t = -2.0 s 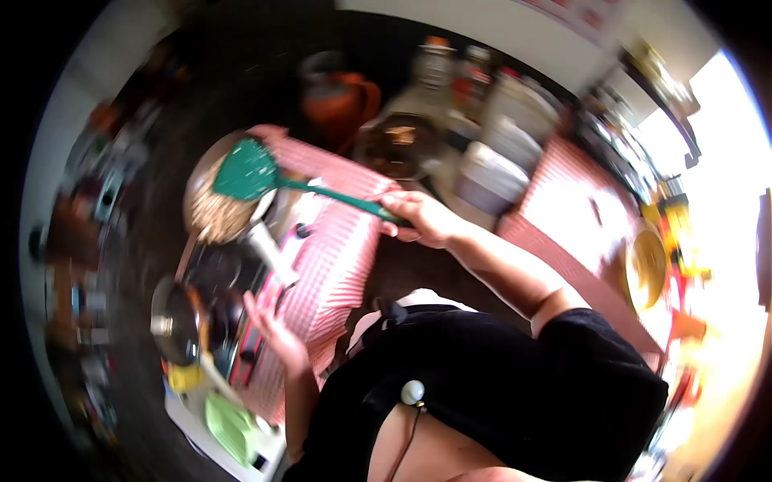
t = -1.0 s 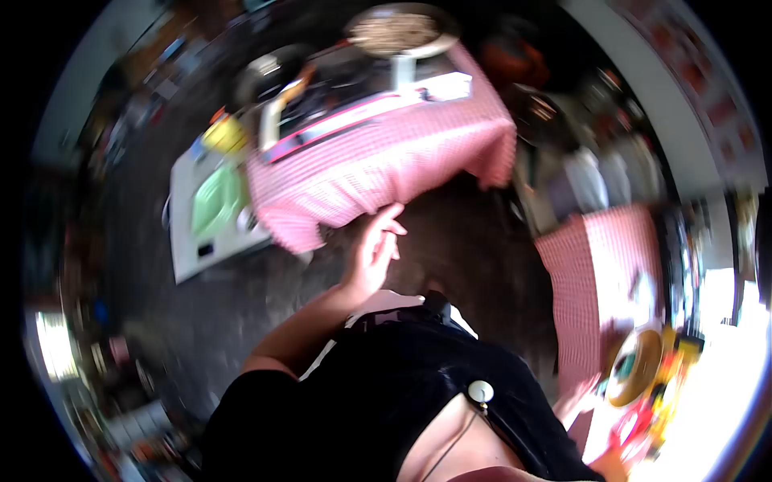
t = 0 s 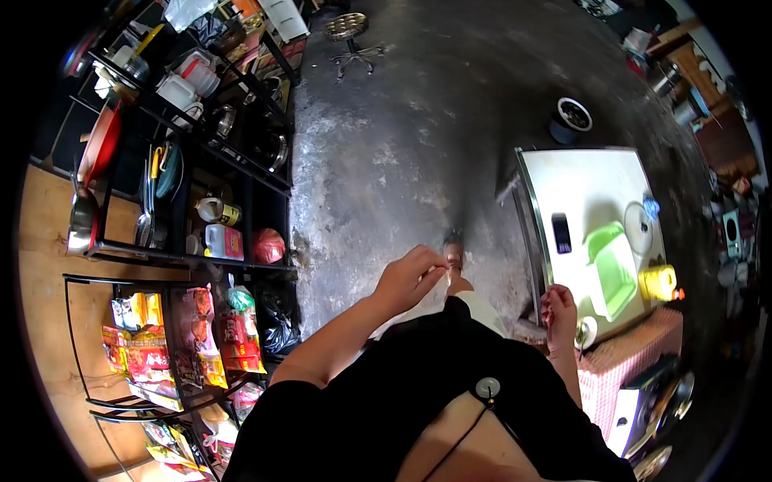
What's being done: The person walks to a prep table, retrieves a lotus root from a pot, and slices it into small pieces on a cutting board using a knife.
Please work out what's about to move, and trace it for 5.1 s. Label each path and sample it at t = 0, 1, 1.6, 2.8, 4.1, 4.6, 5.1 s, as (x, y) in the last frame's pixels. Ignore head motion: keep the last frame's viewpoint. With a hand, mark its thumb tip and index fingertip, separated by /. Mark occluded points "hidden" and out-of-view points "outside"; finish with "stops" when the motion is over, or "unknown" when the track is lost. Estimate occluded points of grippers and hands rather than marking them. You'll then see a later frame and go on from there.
cleaver knife: hidden (237, 65) (237, 65) (241, 64) (218, 35) (225, 48) (246, 56)
handful of chopped lotus root: hidden (238, 52) (238, 52) (235, 62) (219, 36) hidden hidden
handful of chopped lotus root: hidden hidden hidden (226, 36) (226, 36) (226, 36) (237, 52)
left hand: (439, 272)/(444, 266) (306, 2)/outside (255, 31)/(252, 33) (250, 57)/(251, 60) (223, 31)/(224, 35) (235, 39)/(237, 40) (256, 50)/(257, 50)
right hand: (552, 292)/(550, 289) outside (270, 0)/(268, 3) (232, 58)/(225, 62) (218, 35)/(216, 36) (224, 32)/(219, 35) (237, 55)/(230, 58)

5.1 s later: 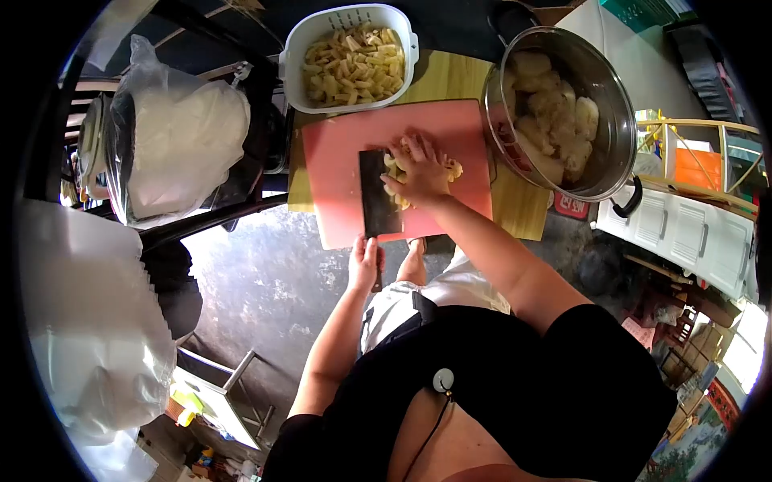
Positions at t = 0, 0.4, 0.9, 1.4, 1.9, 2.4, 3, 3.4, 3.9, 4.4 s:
cleaver knife: (378, 202) (397, 199) (580, 162) (606, 135) (374, 203) (422, 190) (562, 150) (436, 166) (409, 195) (412, 201)
handful of chopped lotus root: (399, 177) (381, 163) (564, 104) hidden hidden hidden hidden hidden hidden hidden
few lotus root bits: (452, 169) (452, 169) (450, 170) (448, 170) (447, 171) (424, 168) hidden hidden hidden hidden
left hand: (373, 239)/(376, 240) (383, 228)/(386, 234) (524, 171)/(512, 155) (541, 161)/(533, 145) (356, 245)/(359, 245) (404, 224)/(406, 222) (470, 196)/(474, 200) (369, 231)/(373, 222) (361, 254)/(366, 246) (360, 244)/(365, 236)
right hand: (388, 178)/(394, 145) (372, 166)/(383, 142) (553, 82)/(566, 72) (573, 110)/(583, 94) (454, 164)/(453, 145) (416, 165)/(424, 145) (558, 118)/(560, 108) (572, 112)/(571, 103) (577, 117)/(577, 100) (623, 132)/(618, 127)

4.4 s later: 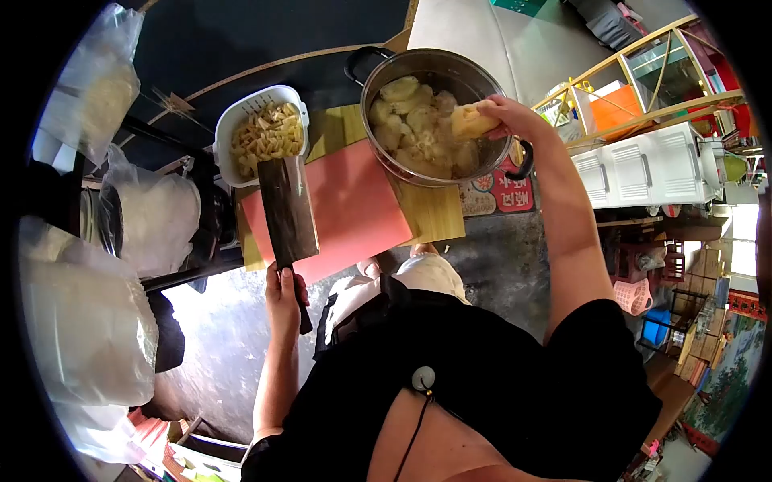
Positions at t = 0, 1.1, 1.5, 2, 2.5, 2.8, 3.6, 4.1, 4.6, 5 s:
cleaver knife: (287, 217) (291, 244) (299, 229) (321, 218) (317, 218) (306, 219) (309, 218) (309, 219) (326, 219) (311, 218)
peeled lotus root: (473, 122) (354, 185) (333, 210) (338, 210) (338, 213) (336, 212) (340, 211) (344, 216) stops
left hand: (285, 268)/(290, 263) (300, 283)/(290, 267) (295, 266)/(301, 262) (308, 257)/(309, 254) (313, 256)/(314, 253) (303, 261)/(306, 255) (302, 259)/(309, 249) (310, 256)/(312, 251) (320, 259)/(319, 250) (306, 261)/(312, 253)
right hand: (478, 107)/(478, 105) (363, 189)/(361, 168) (336, 219)/(338, 193) (350, 224)/(342, 193) (346, 226)/(346, 195) (346, 228)/(345, 195) (344, 218)/(351, 199) (345, 211)/(347, 210) (340, 218)/(349, 205) (350, 207)/(355, 206)

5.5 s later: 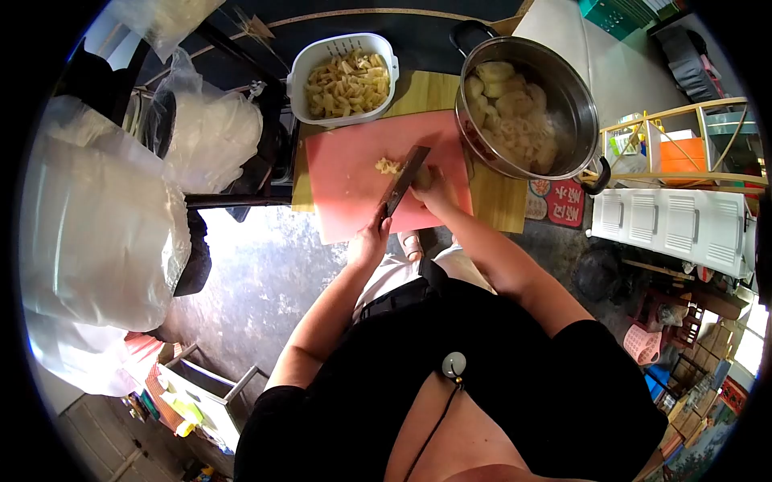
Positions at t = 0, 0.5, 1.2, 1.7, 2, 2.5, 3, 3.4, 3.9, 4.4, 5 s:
cleaver knife: (405, 180) (400, 177) (403, 177) (383, 174) (405, 178) (396, 172) (415, 182) (382, 173) (388, 179) (404, 173) (395, 174)
left hand: (386, 219)/(381, 207) (383, 219)/(384, 213) (385, 219)/(387, 212) (369, 210)/(377, 217) (385, 219)/(389, 213) (379, 219)/(383, 212) (393, 222)/(390, 210) (373, 209)/(380, 222) (371, 214)/(377, 227) (381, 222)/(385, 212) (380, 215)/(381, 206)
right hand: (413, 182)/(427, 167) (412, 179)/(425, 169) (415, 180)/(426, 172) (421, 179)/(426, 179) (417, 179)/(424, 177) (425, 177)/(426, 179) (426, 177)/(425, 179) (439, 172)/(433, 176) (425, 185)/(440, 162) (421, 184)/(433, 175) (414, 188)/(426, 179)

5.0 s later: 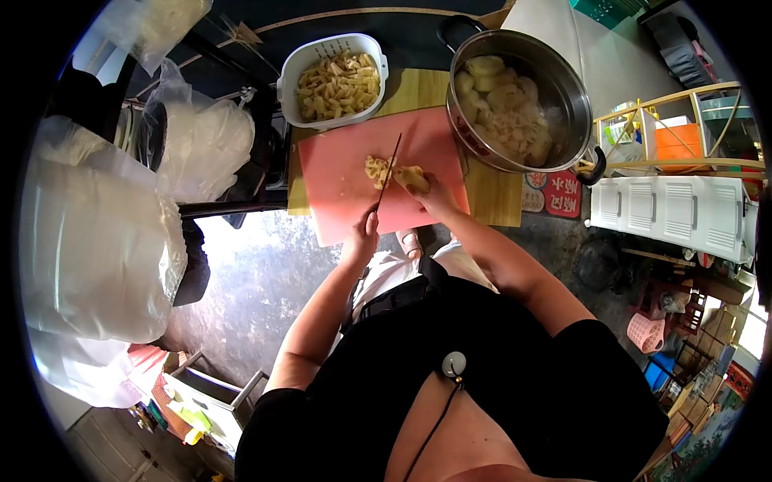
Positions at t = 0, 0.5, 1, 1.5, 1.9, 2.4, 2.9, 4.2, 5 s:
cleaver knife: (388, 174) (404, 178) (399, 180) (397, 176) (394, 171) (383, 174) (401, 178) (395, 171) (395, 175)
left hand: (375, 215)/(376, 206) (383, 218)/(380, 206) (381, 219)/(384, 217) (379, 216)/(374, 208) (379, 217)/(384, 214) (374, 215)/(375, 210) (386, 221)/(386, 215) (377, 217)/(385, 222) (380, 219)/(385, 214)
right hand: (408, 186)/(420, 177) (409, 177)/(414, 185) (419, 174)/(420, 175) (424, 171)/(418, 177) (416, 180)/(423, 177) (420, 175)/(425, 175) (414, 179)/(429, 165) (427, 174)/(429, 174) (420, 181)/(430, 180)

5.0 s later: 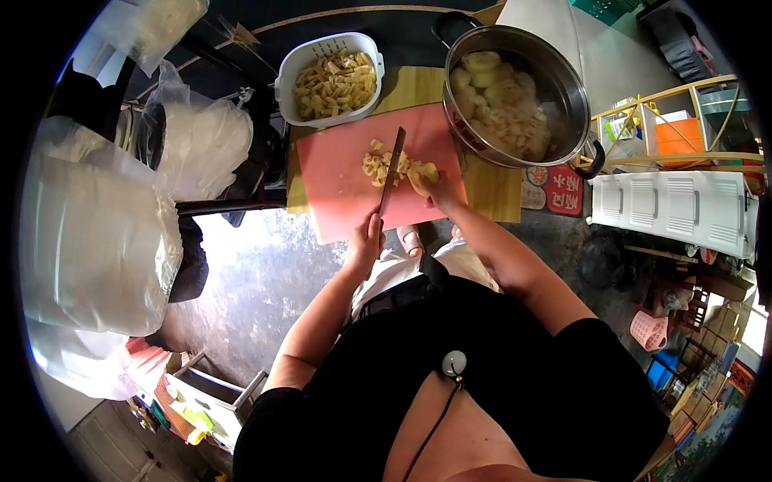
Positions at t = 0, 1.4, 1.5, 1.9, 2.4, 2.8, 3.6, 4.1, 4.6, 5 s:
cleaver knife: (392, 171) (402, 180) (404, 179) (404, 172) (395, 174) (382, 177) (385, 174) (409, 180) (397, 169) (411, 183)
left hand: (377, 215)/(383, 211) (383, 216)/(389, 216) (384, 217)/(386, 212) (388, 211)/(386, 200) (377, 212)/(384, 213) (362, 210)/(368, 219) (372, 212)/(377, 210) (391, 218)/(388, 207) (379, 217)/(382, 210) (391, 222)/(385, 205)
right hand: (418, 177)/(428, 177) (423, 173)/(429, 173) (422, 174)/(429, 174) (425, 176)/(424, 175) (424, 187)/(434, 156) (422, 179)/(426, 170) (423, 173)/(422, 176) stops

